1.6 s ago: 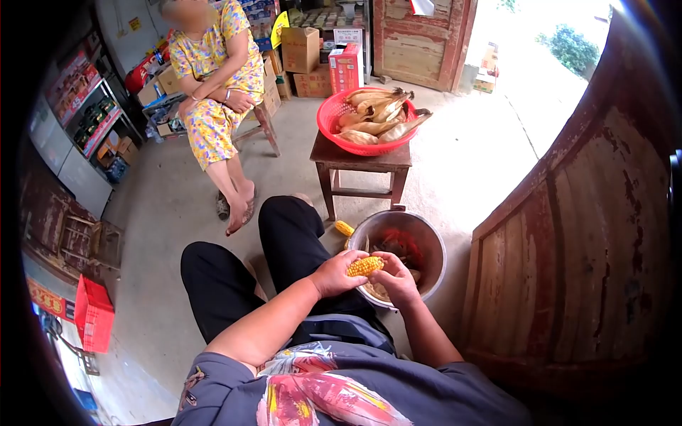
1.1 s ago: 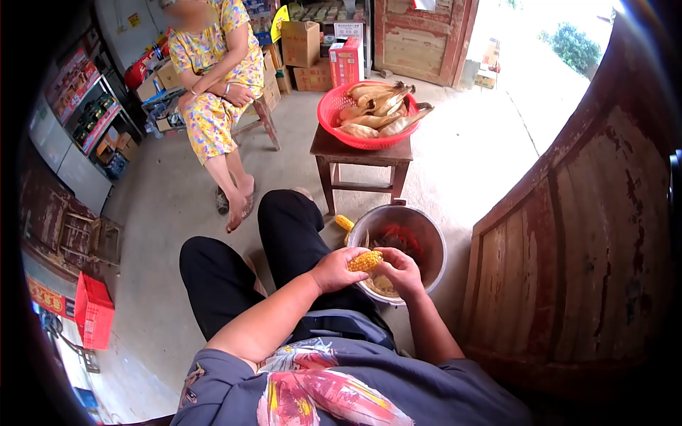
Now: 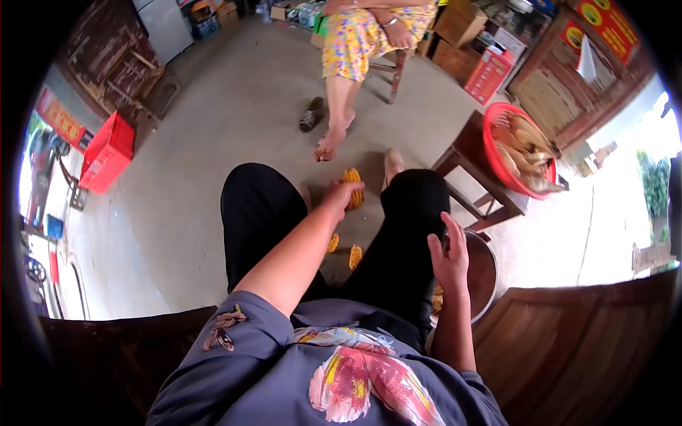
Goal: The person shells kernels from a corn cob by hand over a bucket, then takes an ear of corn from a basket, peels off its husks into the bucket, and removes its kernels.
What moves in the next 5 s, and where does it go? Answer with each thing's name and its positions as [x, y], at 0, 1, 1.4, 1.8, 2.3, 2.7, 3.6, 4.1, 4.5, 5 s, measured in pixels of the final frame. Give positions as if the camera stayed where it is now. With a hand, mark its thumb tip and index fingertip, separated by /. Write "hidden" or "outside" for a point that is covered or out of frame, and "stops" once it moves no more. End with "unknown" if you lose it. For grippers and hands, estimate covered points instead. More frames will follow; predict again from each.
yellow husked corn cob: [353, 187] [337, 249] hidden hidden hidden hidden hidden hidden hidden hidden
ear of corn in pale husk: [513, 155] [513, 155] [513, 155] [513, 155] [523, 144] [452, 216] [450, 230] [448, 223] [445, 231] [448, 225]
left hand: [362, 182]/[355, 182] [347, 264]/[345, 260] [357, 207]/[357, 206] [472, 189]/[475, 191] [441, 193]/[441, 191] [459, 235]/[459, 227] [458, 238]/[456, 237] [454, 224]/[454, 228] [453, 232]/[451, 235] [455, 220]/[454, 225]
right hand: [436, 237]/[447, 217] [417, 214]/[430, 194] [420, 214]/[430, 198] [534, 152]/[542, 149] [558, 146]/[558, 147] [511, 177]/[512, 174] [533, 134]/[534, 136] [517, 115]/[517, 121] [532, 183]/[533, 186] [507, 121]/[505, 122]

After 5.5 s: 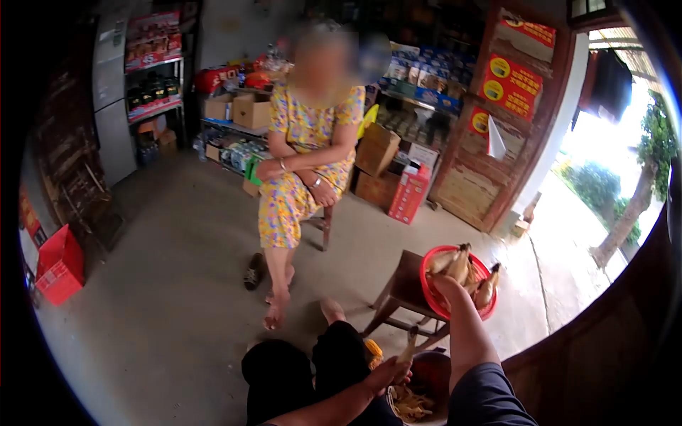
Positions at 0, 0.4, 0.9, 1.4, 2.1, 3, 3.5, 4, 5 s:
ear of corn in pale husk: [405, 357] [405, 356] [411, 355] [398, 353] [398, 360] [417, 371] [409, 372] stops
left hand: [408, 361]/[409, 364] [407, 362]/[408, 364] [415, 363]/[416, 365] [402, 360]/[404, 362] [395, 358]/[408, 364] [416, 383]/[417, 374] [415, 380]/[415, 372] [407, 377]/[412, 370] [415, 385]/[414, 375]
right hand: [429, 279]/[429, 283] [429, 285]/[423, 282] [424, 281]/[422, 285] [419, 359]/[424, 365] [433, 371]/[429, 372] [429, 376]/[428, 378] [419, 382]/[419, 382] [424, 397]/[425, 394] [426, 388]/[427, 387]

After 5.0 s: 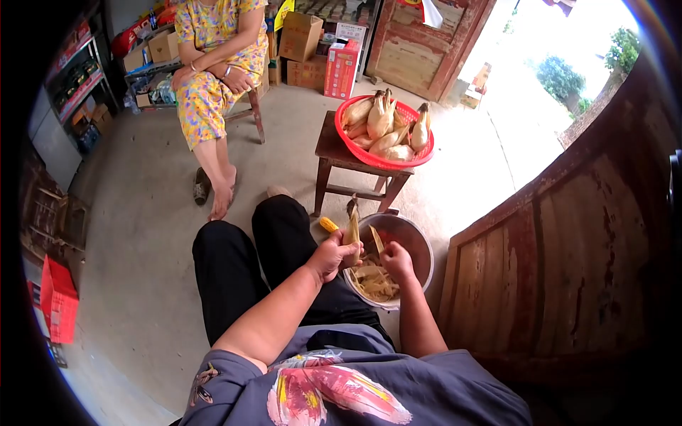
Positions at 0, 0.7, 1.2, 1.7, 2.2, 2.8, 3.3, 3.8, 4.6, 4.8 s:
right hand: [383, 255]/[384, 254] [365, 242]/[364, 238] [369, 254]/[371, 251] [383, 255]/[385, 253] [366, 252]/[364, 248] [366, 255]/[367, 249] [367, 257]/[370, 256] [388, 265]/[392, 266] [368, 254]/[369, 255] [368, 254]/[369, 254]

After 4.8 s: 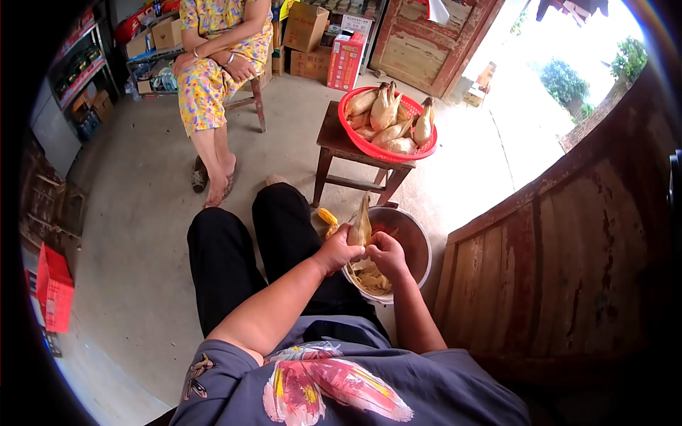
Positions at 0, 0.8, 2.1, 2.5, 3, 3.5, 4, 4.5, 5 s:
right hand: [366, 247]/[367, 247] [377, 236]/[370, 244] [365, 244]/[368, 241] [368, 247]/[372, 246] [370, 243]/[372, 242] [372, 243]/[373, 241] [373, 239]/[374, 239] [369, 240]/[370, 240] [373, 234]/[373, 237]

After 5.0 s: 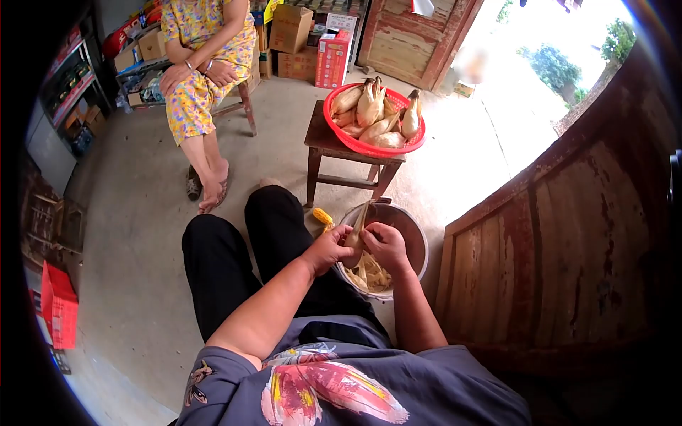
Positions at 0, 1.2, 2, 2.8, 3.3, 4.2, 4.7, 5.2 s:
ear of corn in pale husk: [355, 239] [352, 260] [347, 226] [352, 227] [357, 231] [346, 231] [353, 233] [357, 237]
left hand: [359, 250]/[360, 234] [345, 230]/[350, 226] [358, 237]/[358, 228] [361, 242]/[357, 230] [365, 248]/[361, 233] [358, 248]/[355, 230] [362, 252]/[360, 236] [364, 255]/[360, 237]
right hand: [364, 231]/[364, 235] [376, 254]/[374, 256] [367, 229]/[361, 228] [372, 229]/[369, 229] [368, 236]/[367, 233] [381, 245]/[383, 242] [365, 236]/[367, 233] [367, 239]/[369, 238]

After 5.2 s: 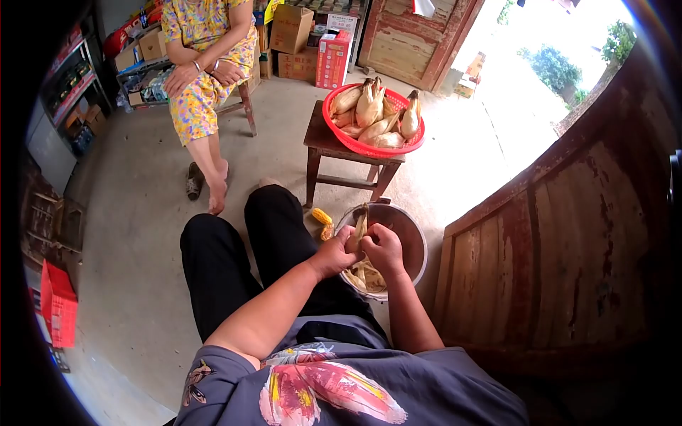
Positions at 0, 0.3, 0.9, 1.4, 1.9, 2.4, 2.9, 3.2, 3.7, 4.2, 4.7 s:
ear of corn in pale husk: [356, 235] [342, 227] [351, 232] [355, 232] [349, 232] [349, 234] [357, 236] [359, 236] [361, 234] [347, 228] [352, 228]
left hand: [363, 253]/[359, 236] [357, 240]/[352, 227] [357, 251]/[359, 234] [364, 249]/[363, 236] [360, 244]/[357, 233] [359, 248]/[358, 233] [357, 252]/[363, 239] [362, 251]/[365, 236] [363, 252]/[365, 236] [354, 241]/[356, 227] [357, 245]/[360, 230]
right hand: [366, 238]/[368, 237] [379, 243]/[383, 245] [367, 233]/[366, 231] [368, 236]/[369, 234] [376, 239]/[380, 239] [379, 242]/[380, 240] [367, 235]/[368, 234] [371, 237]/[373, 236] [368, 233]/[368, 237] [391, 254]/[391, 255] [368, 234]/[368, 233]

